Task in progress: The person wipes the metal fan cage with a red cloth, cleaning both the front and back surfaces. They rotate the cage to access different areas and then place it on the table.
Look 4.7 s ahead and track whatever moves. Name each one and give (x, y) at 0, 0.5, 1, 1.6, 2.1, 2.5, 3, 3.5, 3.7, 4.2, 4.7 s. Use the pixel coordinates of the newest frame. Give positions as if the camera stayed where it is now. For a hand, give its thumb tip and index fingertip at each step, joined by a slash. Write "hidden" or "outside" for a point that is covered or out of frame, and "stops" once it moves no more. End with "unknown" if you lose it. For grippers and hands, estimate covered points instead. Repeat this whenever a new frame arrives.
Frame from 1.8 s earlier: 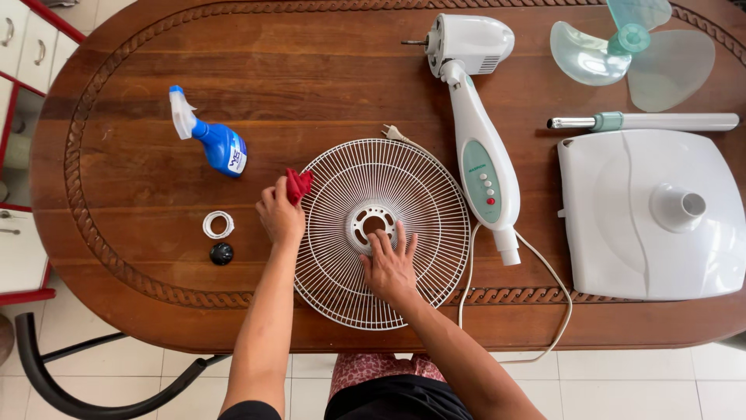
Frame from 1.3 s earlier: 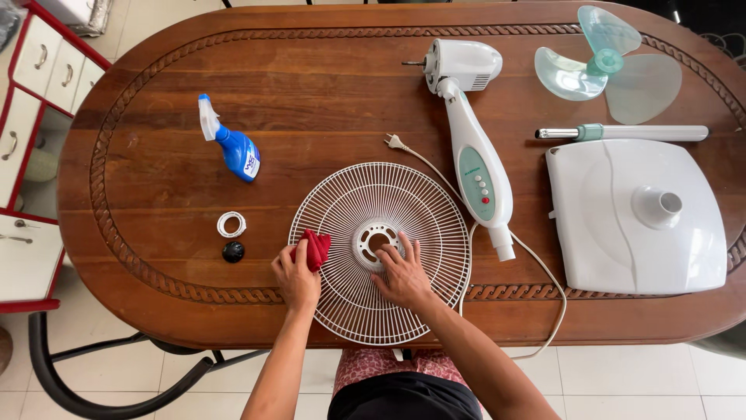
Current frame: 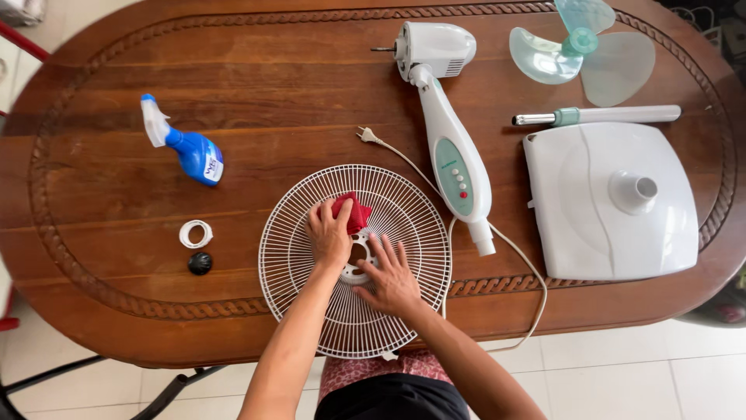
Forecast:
white wire fan cage: (354, 259) (355, 253) (355, 249) (358, 253) (359, 248) (362, 246) (360, 246) (361, 248) (361, 247) (357, 255) (360, 257)
red cloth: (353, 212) (348, 166) (344, 145) (367, 213) (382, 192) (387, 146) (381, 189) (382, 192) (385, 181) (375, 208) (356, 273)
left hand: (349, 233)/(351, 202) (339, 183)/(343, 158) (336, 163)/(334, 138) (358, 229)/(361, 199) (373, 197)/(382, 177) (376, 157)/(383, 132) (369, 207)/(376, 177) (373, 207)/(378, 179) (377, 200)/(377, 170) (370, 230)/(366, 196) (353, 272)/(357, 254)
right hand: (354, 290)/(360, 263) (350, 290)/(358, 262) (348, 283)/(358, 257) (351, 282)/(358, 254) (352, 281)/(362, 254) (353, 279)/(363, 255) (352, 277)/(363, 251) (352, 278)/(361, 245) (353, 278)/(359, 241) (348, 283)/(359, 252) (378, 288)/(377, 250)

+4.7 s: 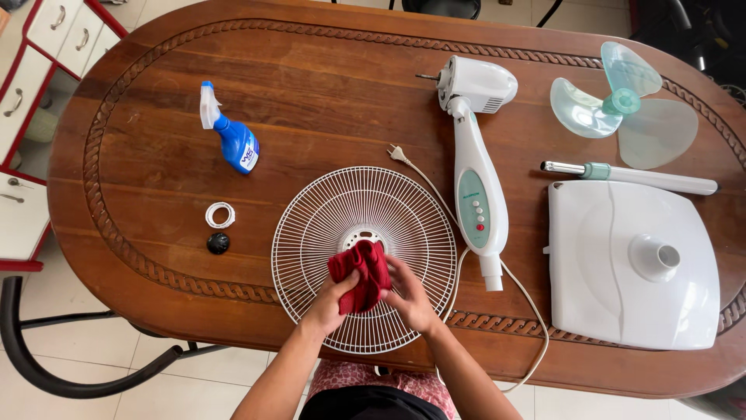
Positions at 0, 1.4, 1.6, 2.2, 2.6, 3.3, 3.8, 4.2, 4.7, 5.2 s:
white wire fan cage: (364, 255) (364, 255) (364, 255) (364, 255) (364, 255) (363, 244) (365, 235) (363, 240) stops
red cloth: (360, 275) (406, 341) (406, 334) (355, 308) (366, 293) (405, 220) (410, 187) (403, 216) (408, 188) (405, 192)
left hand: (358, 273)/(364, 258) (387, 323)/(390, 316) (385, 312)/(387, 305) (337, 281)/(368, 290) (341, 297)/(344, 295) (351, 291)/(353, 256) stops
right hand: (379, 293)/(384, 256) (414, 348)/(417, 316) (413, 342)/(423, 309) (363, 326)/(360, 280) (352, 291)/(369, 274) (378, 240)/(393, 211) (386, 199)/(407, 173) (387, 240)/(391, 206) (386, 202)/(408, 176) (386, 206)/(395, 183)

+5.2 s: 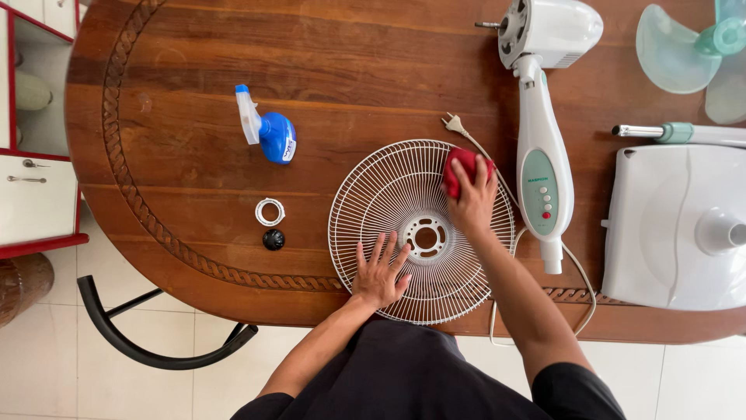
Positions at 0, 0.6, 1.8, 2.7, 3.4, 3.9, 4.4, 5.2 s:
red cloth: (464, 170) (449, 155) (423, 147) (418, 189) (405, 149) (416, 178) (456, 243) (468, 297)
left hand: (409, 275)/(408, 245) (411, 278)/(411, 245) (411, 279)/(408, 246) (410, 280)/(411, 249) (408, 282)/(407, 249) (411, 278)/(411, 245) (410, 275)/(409, 242) (411, 293)/(409, 256)
right hand: (442, 186)/(453, 161) (426, 173)/(437, 142) (401, 165)/(410, 137) (394, 218)/(397, 185) (388, 170)/(395, 141) (401, 204)/(398, 174) (444, 263)/(444, 233) (452, 315)/(459, 291)

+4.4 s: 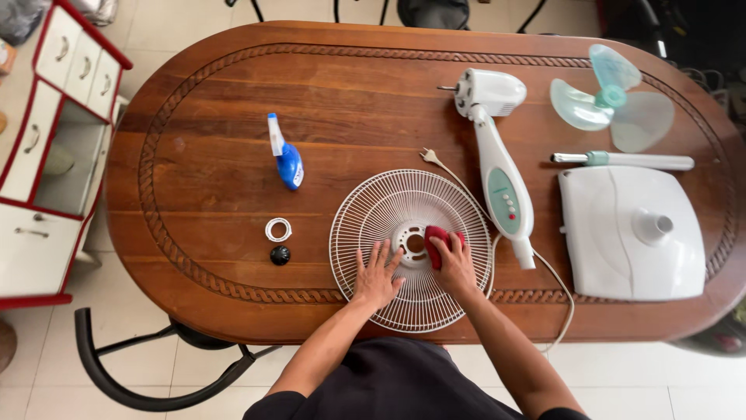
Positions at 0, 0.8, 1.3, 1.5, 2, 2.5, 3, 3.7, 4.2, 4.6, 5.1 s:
white wire fan cage: (411, 249) (416, 241) (417, 245) (417, 245) (415, 255) (416, 249) (418, 247) (447, 238) (483, 242) (489, 239) (478, 238)
red cloth: (442, 245) (458, 293) (486, 307) (440, 284) (389, 302) (390, 293) (389, 288) (372, 286) (384, 269) (384, 274) (409, 278)
left hand: (404, 278)/(401, 249) (406, 297)/(402, 262) (495, 316)/(490, 286) (441, 281)/(431, 273) (389, 296)/(358, 283) (391, 290)/(369, 282) (387, 284)/(372, 284) (367, 276)/(368, 266) (379, 260)/(379, 242) (364, 258)/(377, 237) (415, 271)/(404, 249)
right hand: (433, 266)/(431, 236) (446, 315)/(449, 286) (496, 308)/(494, 271) (505, 279)/(491, 273) (483, 279)/(473, 289) (476, 298)/(477, 285) (491, 290)/(483, 278) (512, 275)/(511, 268) (508, 276)/(510, 237) (498, 275)/(503, 232) (478, 287)/(480, 241)

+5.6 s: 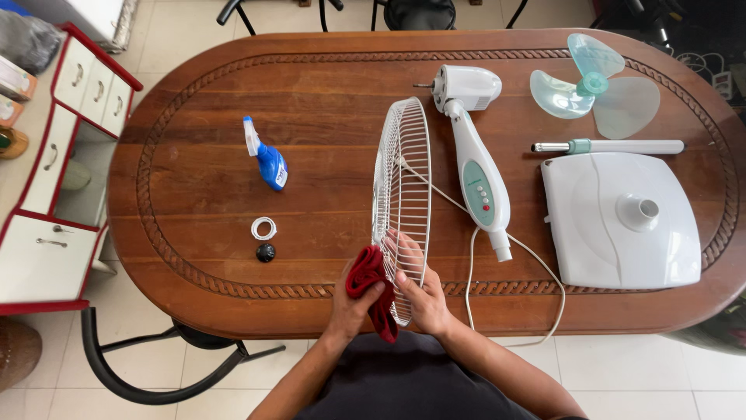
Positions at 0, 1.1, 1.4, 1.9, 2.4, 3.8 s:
white wire fan cage: (401, 208) (355, 220) (380, 227) (388, 229) (386, 236) (408, 226)
red cloth: (372, 288) (330, 316) (288, 315) (305, 301) (313, 279) (457, 265)
left hand: (383, 284)/(374, 254) (303, 300)/(329, 289) (268, 305)/(294, 293) (297, 284)/(309, 274) (287, 266)/(313, 260) (465, 272)/(457, 250)
right hand: (398, 275)/(390, 241) (347, 316)/(323, 294) (368, 325)/(347, 308) (375, 337)/(365, 315) (433, 314)/(459, 293) (461, 266)/(466, 237)

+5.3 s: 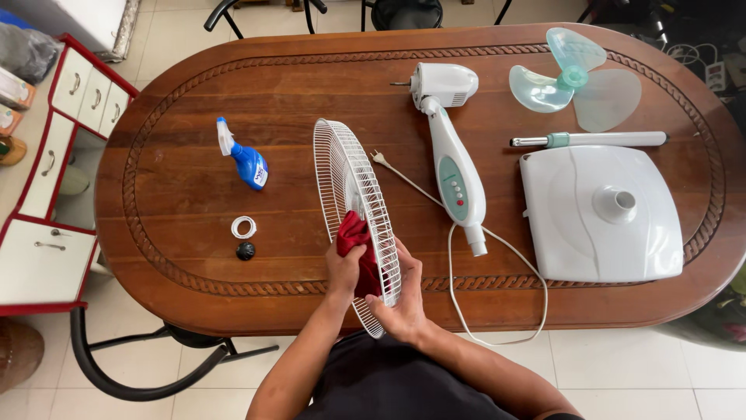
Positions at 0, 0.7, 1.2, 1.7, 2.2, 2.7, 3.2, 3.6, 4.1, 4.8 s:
white wire fan cage: (357, 222) (357, 205) (330, 215) (330, 206) (337, 195) (320, 205) (304, 211) (333, 206) (336, 203) (320, 198)
red cloth: (358, 251) (347, 280) (337, 254) (331, 242) (335, 281) (302, 243) (323, 229) (309, 268) (324, 287) (332, 249)
left hand: (362, 244)/(358, 223) (351, 284)/(361, 261) (351, 271)/(355, 251) (337, 257)/(345, 230) (341, 303)/(353, 284) (291, 240)/(312, 225) (335, 234)/(344, 234) (310, 271)/(322, 237) (329, 295)/(350, 268) (343, 266)/(349, 242)
right hand: (368, 297)/(394, 249) (334, 293)/(374, 263) (315, 305)/(347, 271) (316, 295)/(347, 260) (318, 279)/(353, 246) (295, 294)/(338, 249) (294, 303)/(323, 256) (304, 294)/(347, 251) (310, 292)/(355, 249) (293, 288)/(337, 242)

